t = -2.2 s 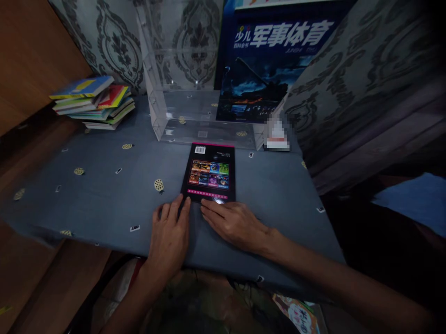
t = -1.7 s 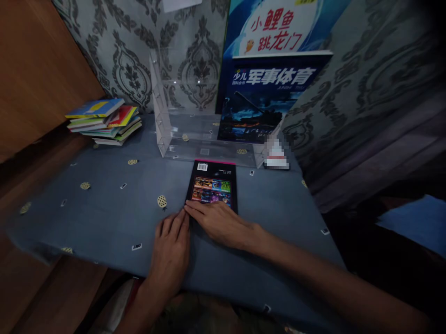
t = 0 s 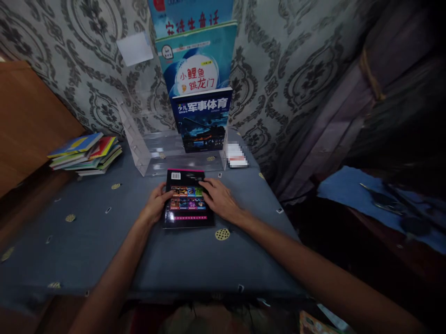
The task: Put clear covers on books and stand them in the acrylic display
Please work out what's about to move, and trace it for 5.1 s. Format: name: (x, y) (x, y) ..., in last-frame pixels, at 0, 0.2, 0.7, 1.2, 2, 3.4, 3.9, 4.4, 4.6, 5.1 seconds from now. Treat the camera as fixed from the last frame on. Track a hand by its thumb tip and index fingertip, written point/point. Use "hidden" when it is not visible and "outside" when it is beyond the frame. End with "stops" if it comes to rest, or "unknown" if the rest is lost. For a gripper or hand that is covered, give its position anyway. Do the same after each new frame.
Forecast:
pink and black book with purple starburst cover: (187, 197) (185, 193) (180, 188) (185, 204) stops
left hand: (179, 190)/(174, 183) (174, 186)/(170, 176) (163, 185)/(163, 180) (159, 206)/(172, 202) (167, 188)/(173, 181) (169, 187)/(176, 178) (176, 186)/(184, 179) (181, 184)/(188, 177) (182, 181)/(189, 178) (188, 181)/(198, 175)
right hand: (204, 192)/(197, 183) (201, 190)/(200, 178) (205, 190)/(198, 185) (207, 197)/(196, 197) (175, 187)/(172, 182) (182, 186)/(181, 184) (189, 184)/(185, 183) (197, 183)/(193, 181) (200, 180)/(195, 178) (203, 177)/(197, 175)

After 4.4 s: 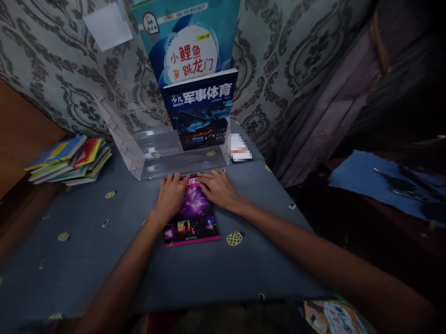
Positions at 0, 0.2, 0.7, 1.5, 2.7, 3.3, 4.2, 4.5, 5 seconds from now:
left hand: (181, 187)/(188, 177) (182, 184)/(189, 179) (189, 183)/(199, 174) (191, 183)/(201, 174) (195, 187)/(206, 180) (191, 188)/(206, 185) (196, 201)/(210, 198) (195, 206)/(211, 203) (199, 216)/(215, 217)
right hand: (199, 184)/(194, 181) (202, 180)/(196, 179) (205, 176)/(198, 175) (206, 179)/(199, 178) (208, 192)/(202, 193) (208, 193)/(202, 193) (212, 209)/(205, 209) (214, 216)/(206, 214) (218, 232)/(212, 234)

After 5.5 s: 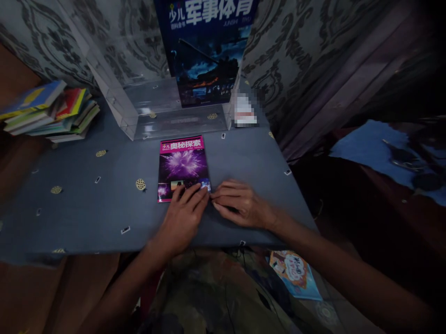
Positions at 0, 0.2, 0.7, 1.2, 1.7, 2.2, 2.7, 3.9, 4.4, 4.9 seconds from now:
pink and black book with purple starburst cover: (183, 168) (183, 168) (182, 171) (184, 169) (166, 173) (165, 170) (166, 169) (171, 165) stops
left hand: (196, 206)/(211, 195) (195, 214)/(208, 198) (156, 217)/(167, 202) (158, 201)/(169, 190) (155, 175)/(160, 168) (191, 171)/(190, 167) (191, 172)/(191, 165) (154, 157)/(154, 152) (186, 192)/(187, 179) (182, 188)/(187, 180)
right hand: (213, 203)/(211, 209) (213, 204)/(211, 210) (211, 200)/(211, 207) (198, 148)/(194, 143) (202, 156)/(194, 155) (204, 151)/(196, 150) (204, 158)/(195, 157) (190, 147)/(182, 143) (190, 150)/(182, 146) (187, 173)/(183, 162)

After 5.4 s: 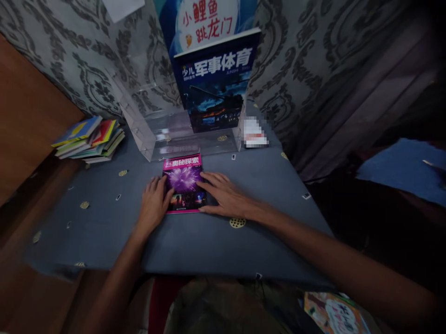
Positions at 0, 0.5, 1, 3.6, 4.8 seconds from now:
pink and black book with purple starburst cover: (184, 184) (182, 183) (188, 179) (201, 157) (214, 72)
left hand: (173, 190)/(170, 178) (165, 172)/(164, 170) (170, 169)/(173, 163) unknown
right hand: (198, 210)/(192, 184) (199, 209)/(194, 184) (203, 180)/(201, 162) (225, 133)/(218, 150) (250, 48)/(238, 72)

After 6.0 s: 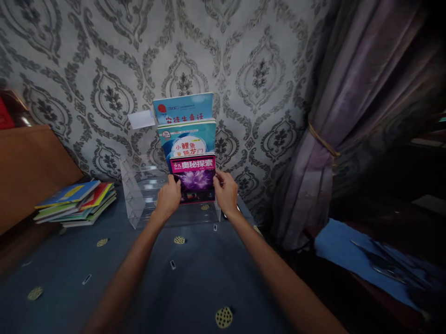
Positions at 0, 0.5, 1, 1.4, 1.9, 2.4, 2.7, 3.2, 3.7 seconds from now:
right hand: (215, 178)/(211, 171) (216, 178)/(211, 173) (216, 178)/(211, 174) (221, 174)/(215, 170) (233, 170)/(226, 167) (237, 167)/(228, 165) (236, 167)/(228, 166) (227, 169)/(220, 167) (219, 172)/(217, 173)

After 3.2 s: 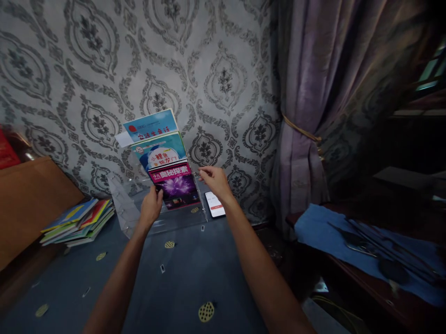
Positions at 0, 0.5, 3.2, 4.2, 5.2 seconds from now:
blue book with yellow label: (70, 214) (70, 214) (70, 214) (70, 215) (90, 265)
left hand: (160, 191)/(160, 191) (160, 191)/(161, 191) (55, 222)/(76, 211) (79, 220)/(81, 218) (73, 307)/(97, 272)
right hand: (200, 172)/(195, 171) (192, 176)/(191, 177) (155, 245)/(155, 246) stops

